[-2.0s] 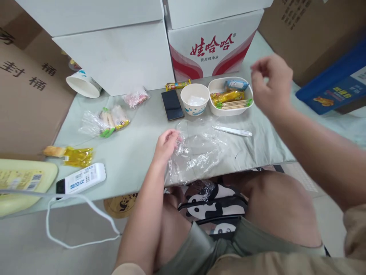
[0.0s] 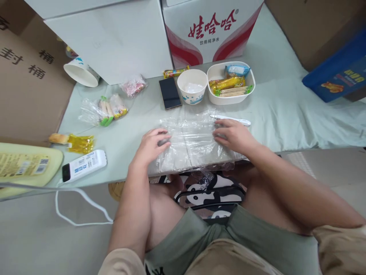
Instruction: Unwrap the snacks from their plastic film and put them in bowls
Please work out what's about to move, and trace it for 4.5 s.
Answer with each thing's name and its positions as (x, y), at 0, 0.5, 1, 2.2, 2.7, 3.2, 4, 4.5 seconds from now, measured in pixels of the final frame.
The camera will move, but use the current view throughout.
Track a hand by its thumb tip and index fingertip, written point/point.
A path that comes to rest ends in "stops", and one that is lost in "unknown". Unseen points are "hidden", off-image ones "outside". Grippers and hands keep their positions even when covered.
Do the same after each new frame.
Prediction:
clear plastic film sheet: (194, 142) (190, 145) (196, 157) (195, 139) (191, 139) (195, 139) (190, 142) (195, 135)
left hand: (169, 142)/(171, 138) (159, 129)/(157, 131) (174, 125)/(171, 128) (164, 115)/(180, 121) (187, 132)/(184, 125) (185, 126)/(183, 123) (179, 126)/(179, 127) (184, 134)/(183, 120)
right hand: (215, 136)/(213, 135) (218, 131)/(217, 121) (214, 134)/(210, 120) (198, 123)/(198, 129) (200, 130)/(195, 120) (206, 126)/(206, 128) (216, 146)/(203, 151) (203, 131)/(204, 125)

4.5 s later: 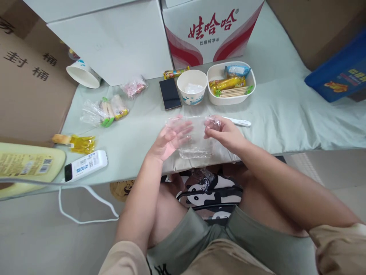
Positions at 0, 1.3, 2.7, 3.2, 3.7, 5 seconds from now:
clear plastic film sheet: (194, 136) (197, 124) hidden hidden hidden hidden
clear plastic film wrap of the yellow snacks: (118, 105) (118, 105) (118, 105) (112, 103) (188, 102) (188, 127)
pair of yellow snack bars: (119, 108) (119, 108) (119, 108) (115, 109) (183, 109) (187, 127)
white utility knife: (236, 121) (236, 121) (236, 121) (236, 121) (236, 121) (195, 124)
left hand: (183, 134)/(182, 120) (179, 129)/(172, 124) (182, 128)/(182, 131) (185, 138)/(190, 128) (186, 133)/(187, 127) (189, 130)/(177, 111)
right hand: (202, 131)/(203, 125) (206, 128)/(210, 120) unknown

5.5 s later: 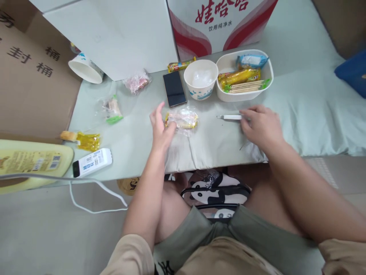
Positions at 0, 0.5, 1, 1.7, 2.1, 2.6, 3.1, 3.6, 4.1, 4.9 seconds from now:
clear plastic film wrap of the yellow snacks: (182, 121) (194, 130) (192, 133) (196, 150) (197, 152) (190, 149) (193, 150) (199, 142) (200, 137) (188, 141)
pair of yellow snack bars: (182, 121) (208, 134) (206, 132) (205, 138) (206, 138) (204, 143) (203, 142) (244, 52) (239, 55) (238, 68)
left hand: (176, 123)/(167, 106) (177, 119)/(171, 119) (174, 131)/(175, 128) (186, 145)/(185, 130) (184, 128)/(184, 135) (180, 123)/(178, 129) (175, 123)/(177, 130) (178, 123)/(178, 129) (179, 123)/(179, 130) (184, 122)/(182, 122)
right hand: (242, 119)/(237, 115) (220, 126)/(217, 127) (218, 141)/(219, 141) (222, 152)/(218, 143) (219, 139)/(211, 136) (211, 143)/(203, 139) (212, 142)/(206, 139) (235, 59)/(254, 58) (230, 62)/(251, 56) (219, 137)/(213, 133)

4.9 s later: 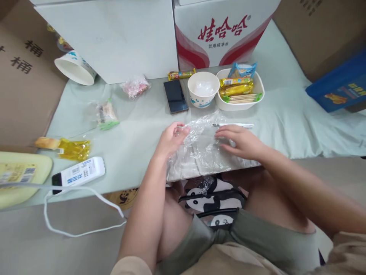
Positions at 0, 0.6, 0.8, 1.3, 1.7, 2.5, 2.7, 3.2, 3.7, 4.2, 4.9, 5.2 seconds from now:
clear plastic film wrap of the yellow snacks: (197, 147) (201, 147) (207, 147) (201, 145) (210, 139) (208, 140) (205, 139) (211, 160) (214, 152) (205, 130) (206, 151) (200, 149)
left hand: (189, 127)/(186, 128) (161, 116)/(159, 117) (197, 169)/(197, 155) (183, 148)/(188, 149) (178, 154)/(176, 154) (172, 131)/(172, 135) (171, 133)/(170, 136) (179, 148)/(181, 134) (184, 140)/(192, 134) (197, 145)/(190, 136) (193, 146)/(195, 142) (195, 142)/(183, 128)
right hand: (223, 143)/(216, 138) (226, 155)/(215, 148) (233, 151)/(224, 146) (227, 166)/(214, 163) (243, 144)/(238, 134) (237, 128)/(239, 126) (236, 135)/(237, 123) (230, 162)/(222, 141) (218, 142)/(221, 142) (220, 149)/(210, 133) (230, 138)/(228, 118) (214, 162)/(204, 154)

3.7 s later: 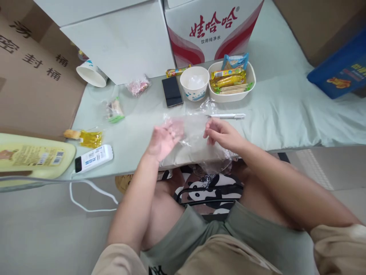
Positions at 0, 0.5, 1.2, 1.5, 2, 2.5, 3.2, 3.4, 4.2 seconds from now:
clear plastic film wrap of the yellow snacks: (197, 139) (190, 119) (195, 140) (187, 137) (188, 145) (197, 129) (205, 123) (208, 118) (202, 131)
left hand: (164, 126)/(179, 123) (180, 132)/(177, 126) (183, 136)/(185, 133) (181, 131)/(172, 119) (178, 130)/(177, 123) (187, 130)/(184, 126) (184, 128)/(177, 128) (195, 134)/(188, 125) (196, 125)/(197, 122)
right hand: (202, 130)/(207, 131) (205, 137)/(196, 122) (213, 126)/(211, 108) (200, 148)/(193, 143) (197, 141)/(197, 138) (206, 129)/(204, 122) (208, 125)/(213, 118) (203, 128)/(210, 128) (203, 131)/(211, 129)

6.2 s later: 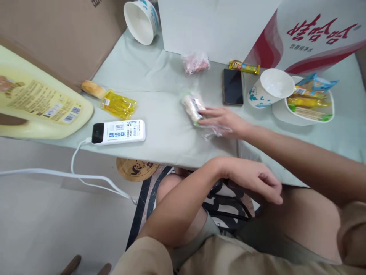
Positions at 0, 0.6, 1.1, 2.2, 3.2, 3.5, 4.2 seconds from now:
green-ended snack packet in clear film: (196, 111) (272, 140) (289, 140) (312, 153) (308, 149) (261, 123) (291, 129)
white utility knife: (287, 135) (287, 135) (287, 135) (287, 135) (287, 135) (282, 134) (271, 131)
left hand: (281, 205)/(261, 203) (259, 132)/(246, 118) (259, 125)/(249, 112) (274, 144)/(271, 144) (282, 147)/(269, 131) (246, 118)/(234, 112) (273, 127)/(255, 117)
right hand: (199, 128)/(193, 123) (248, 166)/(237, 158) (256, 163)/(243, 153) (274, 146)/(271, 126) (281, 137)/(274, 128) (287, 138)/(284, 130) (277, 136)/(264, 148)

